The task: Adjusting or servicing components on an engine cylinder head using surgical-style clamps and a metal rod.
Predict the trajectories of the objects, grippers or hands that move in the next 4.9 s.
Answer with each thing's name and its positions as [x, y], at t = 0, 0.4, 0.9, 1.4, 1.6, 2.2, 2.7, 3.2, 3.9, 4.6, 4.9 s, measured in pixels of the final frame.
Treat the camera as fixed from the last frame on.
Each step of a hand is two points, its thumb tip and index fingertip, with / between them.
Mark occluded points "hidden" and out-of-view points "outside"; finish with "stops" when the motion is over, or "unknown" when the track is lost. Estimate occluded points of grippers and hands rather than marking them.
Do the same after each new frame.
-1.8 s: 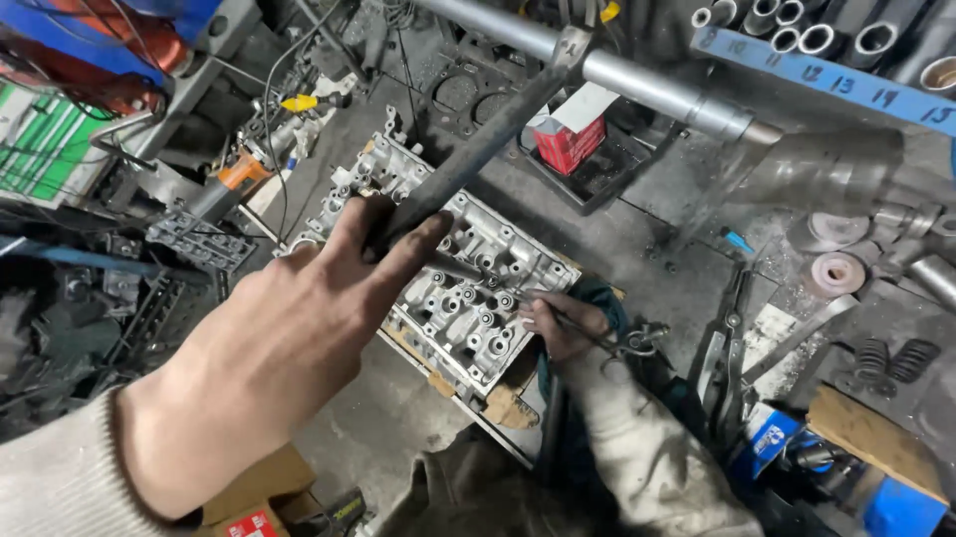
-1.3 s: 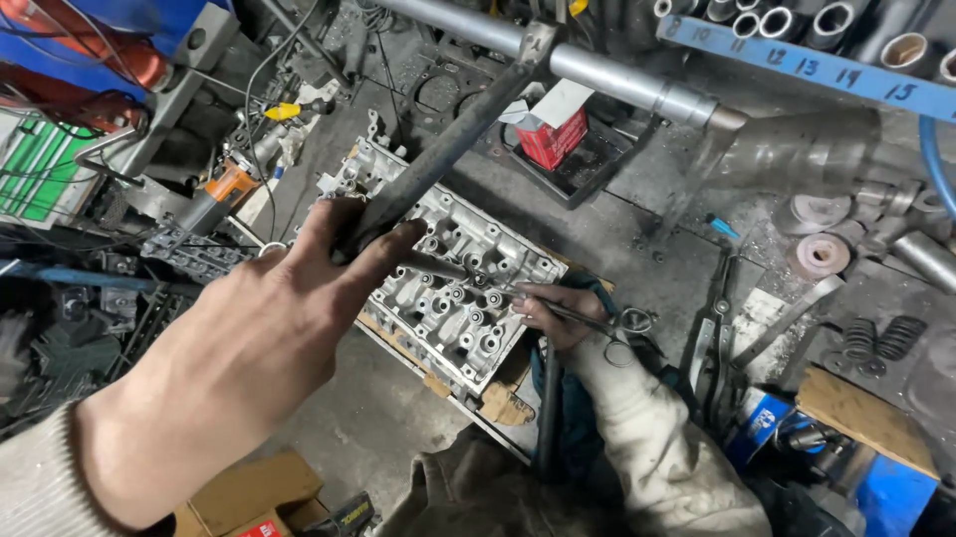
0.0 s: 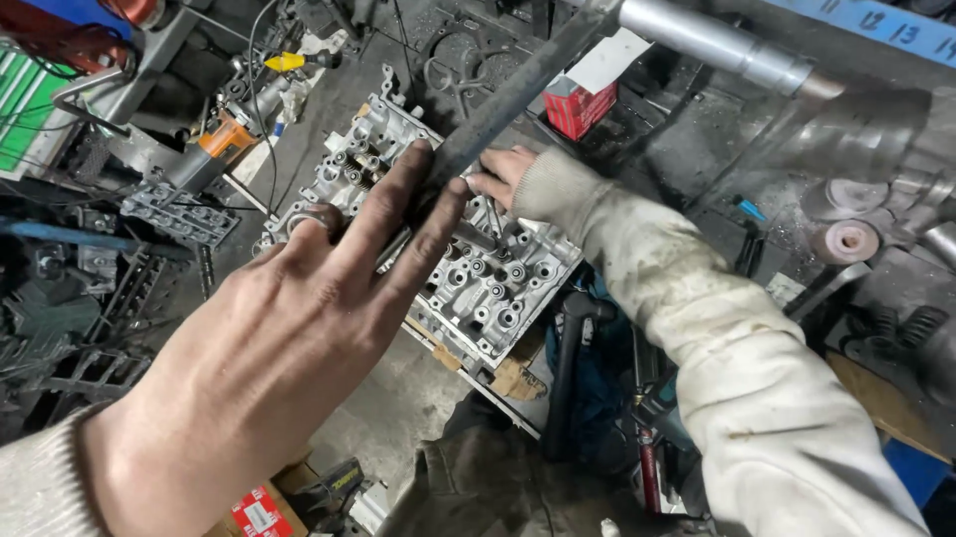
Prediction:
long steel valve spring compressor lever: [456, 157] [476, 135] [470, 131] [477, 150] [481, 139] [484, 116] [489, 100] [579, 190] stops
steel surgical clamp forceps: [519, 135] [483, 137] [442, 138] [438, 160] [428, 166] [506, 157] [672, 262] [757, 454] outside [290, 424] [292, 301]
left hand: [311, 287]/[440, 184] [331, 283]/[449, 180] [386, 275]/[442, 180] [405, 284]/[453, 204] [409, 267]/[459, 203] [369, 270]/[446, 168] [387, 264]/[482, 199] [521, 403]/[472, 348] outside [149, 407]/[149, 400] [245, 228]/[250, 226]
right hand: [474, 182]/[478, 172] [453, 197]/[448, 175] [463, 200]/[462, 211] [456, 198]/[447, 186] [470, 162]/[460, 177] [494, 189]/[492, 182] [611, 280]/[607, 270] [704, 427]/[670, 394] outside [264, 411]/[274, 380] [273, 272]/[276, 251]

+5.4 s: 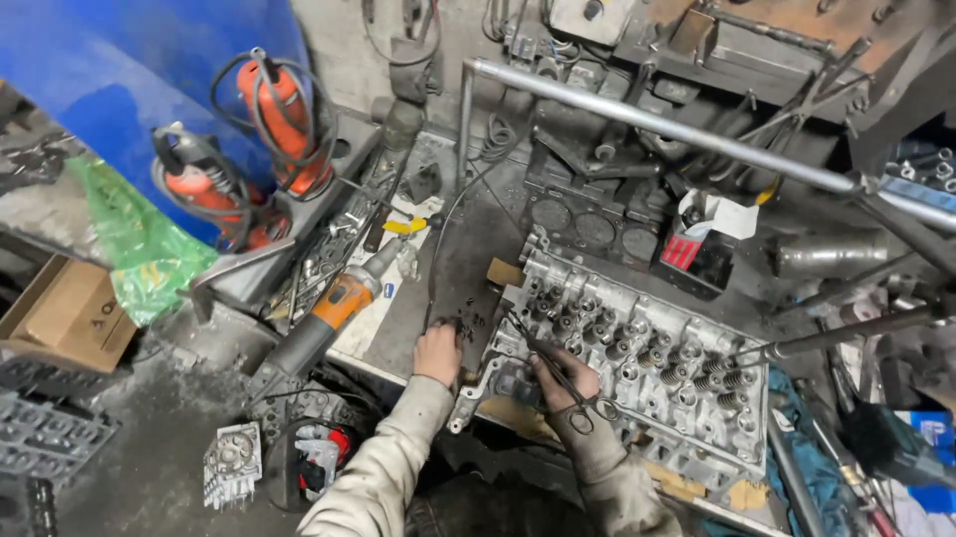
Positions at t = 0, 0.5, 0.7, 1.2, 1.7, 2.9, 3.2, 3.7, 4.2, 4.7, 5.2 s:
long steel valve spring compressor lever: [919, 246] [919, 246] [919, 246] [767, 352] [858, 357] [810, 345] [805, 351] [817, 347] [793, 358] [791, 346] [891, 270]
steel surgical clamp forceps: [556, 373] [619, 432] [727, 478] [909, 335] [852, 190] [727, 358] [694, 361] [673, 359] [666, 349] [705, 368] [755, 349]
left hand: [456, 337]/[453, 329] [497, 331]/[495, 324] [624, 358]/[616, 344] outside outside outside/[937, 257] [955, 261]/[918, 264] outside/[907, 265] [934, 270]/[903, 263] [953, 261]/[869, 237] outside
right hand: [535, 359]/[535, 343] [600, 412]/[598, 392] [713, 443]/[698, 422] [888, 319]/[920, 291] [842, 210]/[846, 185] [708, 341]/[700, 328] [682, 363]/[681, 342] [659, 366]/[664, 342] [656, 366]/[658, 346] [693, 354]/[684, 344] [735, 345]/[734, 339]

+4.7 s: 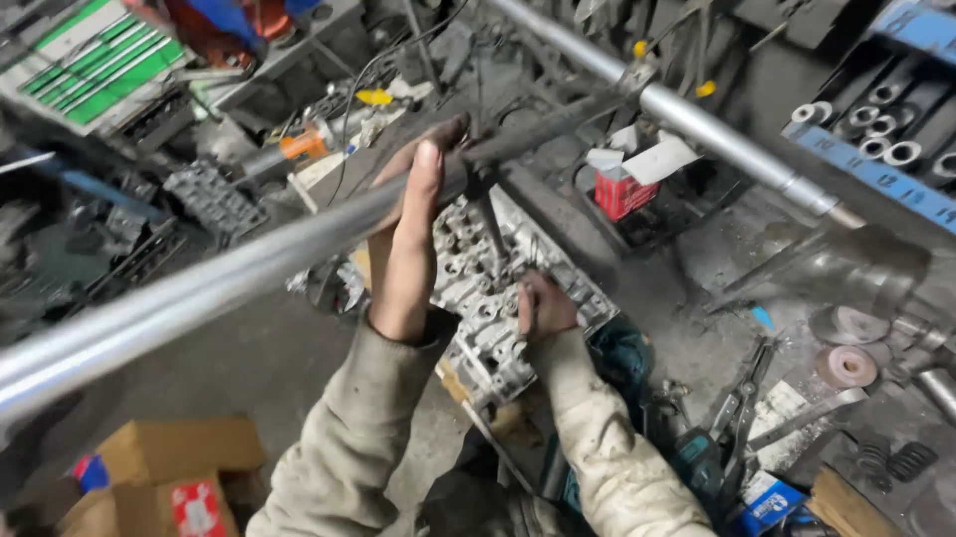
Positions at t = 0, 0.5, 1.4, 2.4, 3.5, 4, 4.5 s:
long steel valve spring compressor lever: [358, 219] [489, 195] [493, 139] [527, 140] [511, 131] [517, 141] [536, 145]
steel surgical clamp forceps: [530, 310] [575, 309] [577, 362] [564, 358] [492, 125] hidden hidden
left hand: [424, 149]/[456, 129] [420, 300]/[468, 245] [414, 189]/[513, 146] [470, 222]/[515, 171] [406, 223]/[468, 177] [418, 268]/[498, 176] [415, 284]/[501, 191]
right hand: [519, 290]/[525, 280] [549, 293]/[554, 288] [561, 319]/[545, 320] [531, 309]/[532, 308] [375, 175]/[389, 152] [470, 193]/[456, 165] [493, 206]/[485, 179]

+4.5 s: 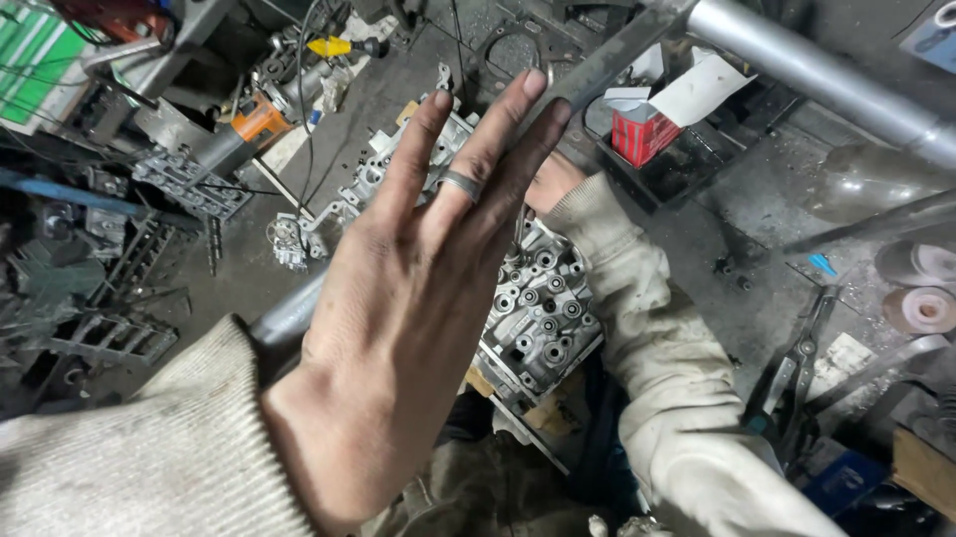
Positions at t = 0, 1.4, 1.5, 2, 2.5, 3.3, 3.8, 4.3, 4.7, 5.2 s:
long steel valve spring compressor lever: [560, 92] [271, 255] [271, 253] [511, 89] [529, 100] [325, 121] stops
steel surgical clamp forceps: hidden [570, 146] [589, 187] [633, 314] [608, 333] [743, 428] outside outside [264, 484] [303, 303]
left hand: [419, 310]/[516, 169] [425, 279]/[546, 130] [423, 282]/[537, 136] [442, 149]/[565, 79] [490, 132]/[611, 40] [567, 286]/[620, 299] [626, 515]/[562, 464] outside [182, 415]/[186, 402] [248, 241]/[255, 228]
right hand: [497, 160]/[483, 124] [534, 152]/[541, 128] [577, 150]/[567, 155] [574, 254]/[559, 267] [564, 263]/[562, 275] [743, 385]/[685, 381] [771, 526]/[709, 494] [475, 525]/[448, 510] [225, 454]/[218, 433] [282, 281]/[283, 261]

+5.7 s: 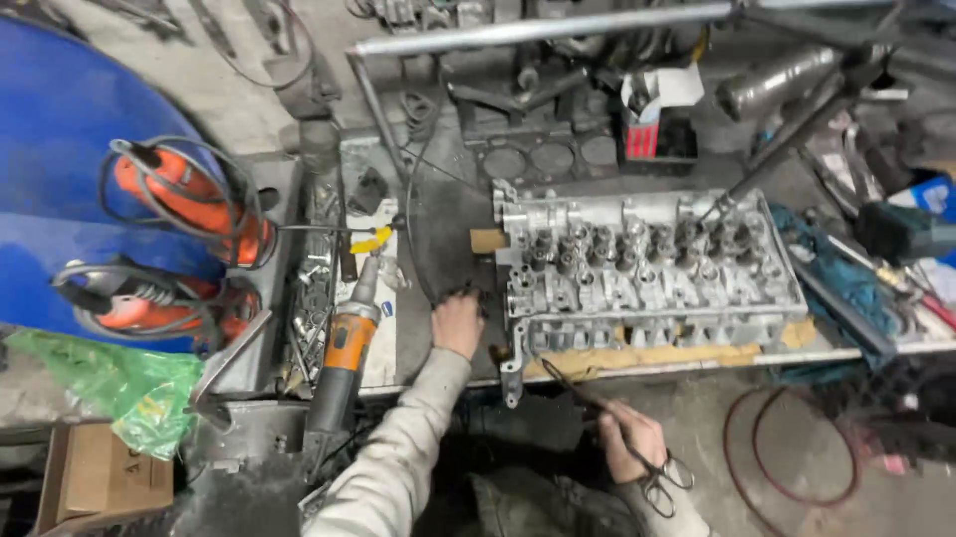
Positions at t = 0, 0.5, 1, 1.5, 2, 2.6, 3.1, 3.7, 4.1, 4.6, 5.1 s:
steel surgical clamp forceps: [615, 425] [688, 487] [703, 506] [823, 403] [749, 307] [764, 280] [781, 293] [891, 253] [837, 232] [872, 215] [907, 177]
aluminium engine cylinder head: [642, 272] [642, 272] [642, 272] [648, 291] [620, 270] [665, 275] [709, 287] [833, 222] stops
left hand: [475, 316]/[473, 297] [471, 307]/[466, 300] [473, 308]/[473, 296] [708, 248]/[684, 216] [652, 320]/[629, 304] [633, 322]/[613, 310] [657, 322]/[622, 313] [801, 236]/[772, 219] [822, 229]/[779, 217] [771, 228]/[745, 226] [765, 235]/[749, 227]
right hand: [602, 423]/[596, 406] [663, 449]/[651, 439] [686, 472]/[675, 463] [821, 406]/[803, 378] [738, 300]/[741, 281] [749, 315]/[758, 296] [771, 321]/[769, 303] [883, 240]/[853, 254] [863, 209]/[844, 229] [871, 196]/[846, 219] [893, 184]/[872, 178]

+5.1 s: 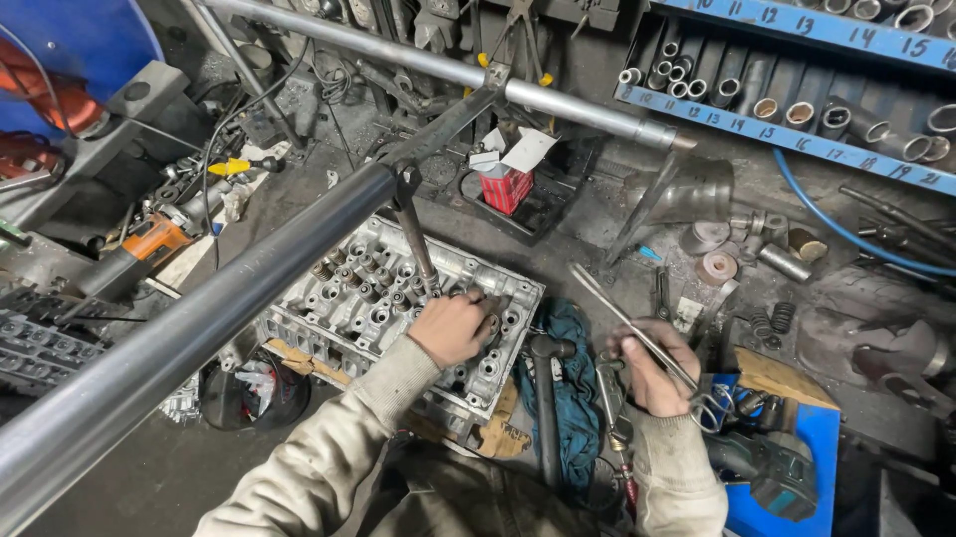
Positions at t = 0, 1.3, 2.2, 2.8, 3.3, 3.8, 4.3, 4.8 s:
long steel valve spring compressor lever: [314, 234] [323, 220] [265, 214] [274, 247] [270, 245] [197, 267] [363, 155] [371, 164]
steel surgical clamp forceps: [650, 342] [521, 57] [464, 302] [437, 263] [491, 263] [517, 259] [535, 286] [515, 285]
left hand: [484, 324]/[486, 311] [382, 173]/[336, 117] [358, 163]/[305, 115] [353, 186]/[304, 144] [324, 237]/[313, 216] [262, 451]/[226, 461] [283, 208]/[355, 148] [291, 229]/[347, 142]
right hand: [630, 341]/[624, 326] [501, 93]/[477, 65] [430, 309]/[440, 261] [417, 296]/[436, 276] [445, 263]/[448, 241] [449, 261]/[440, 258] [459, 286]/[455, 278] [443, 293]/[445, 286]

